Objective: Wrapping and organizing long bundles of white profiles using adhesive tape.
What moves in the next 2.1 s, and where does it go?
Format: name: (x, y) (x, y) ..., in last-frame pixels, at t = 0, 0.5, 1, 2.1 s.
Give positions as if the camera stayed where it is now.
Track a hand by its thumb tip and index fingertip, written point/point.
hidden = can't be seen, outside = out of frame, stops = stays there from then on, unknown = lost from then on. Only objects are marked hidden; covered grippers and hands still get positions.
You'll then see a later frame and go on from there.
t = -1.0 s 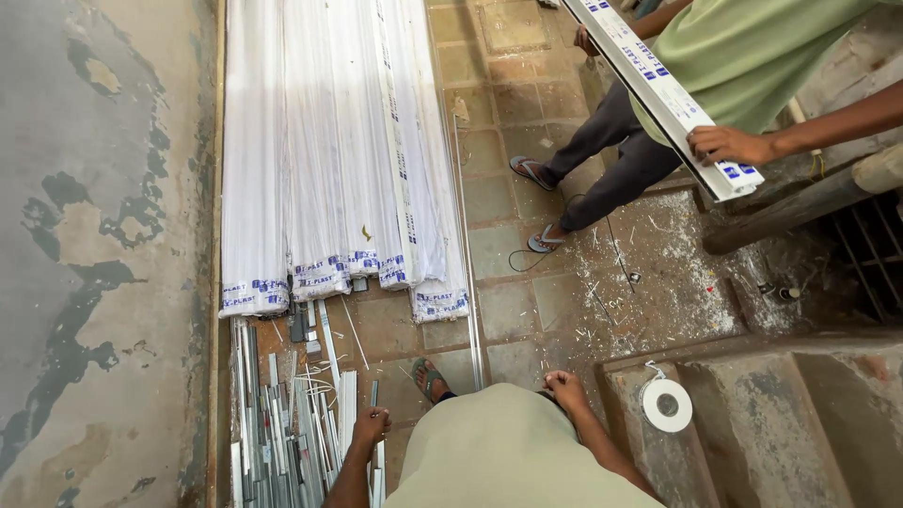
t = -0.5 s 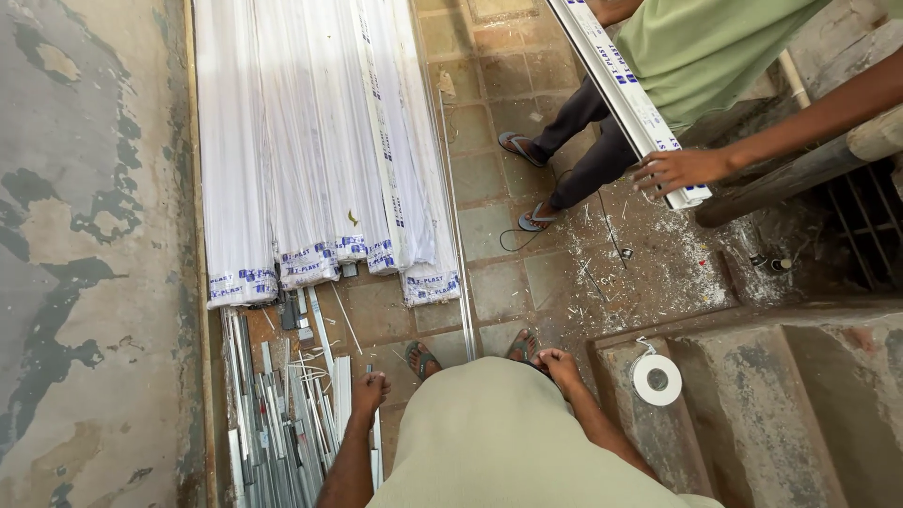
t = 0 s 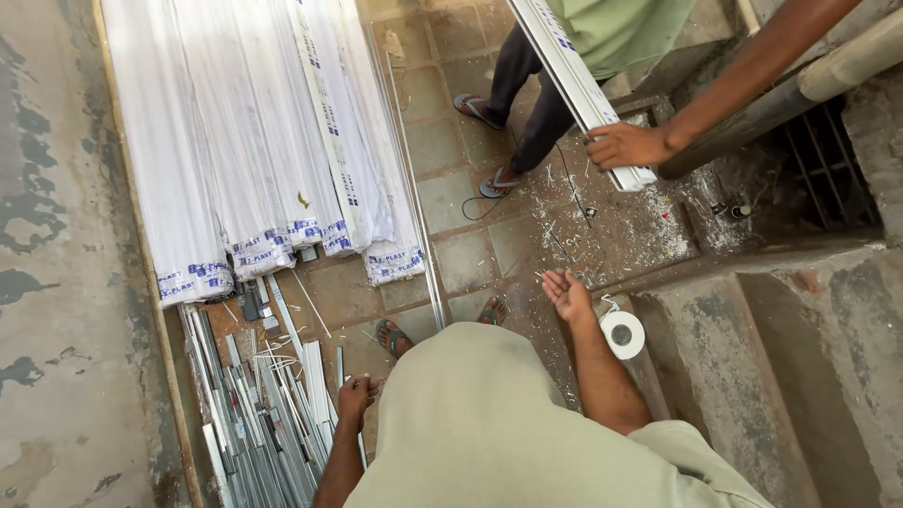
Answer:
left hand: (369, 373)/(372, 374) (397, 379)/(401, 380) (416, 395)/(419, 398) (447, 432)/(446, 434)
right hand: (569, 270)/(557, 270) (608, 230)/(583, 228) (598, 209)/(572, 211) (549, 318)/(546, 320)

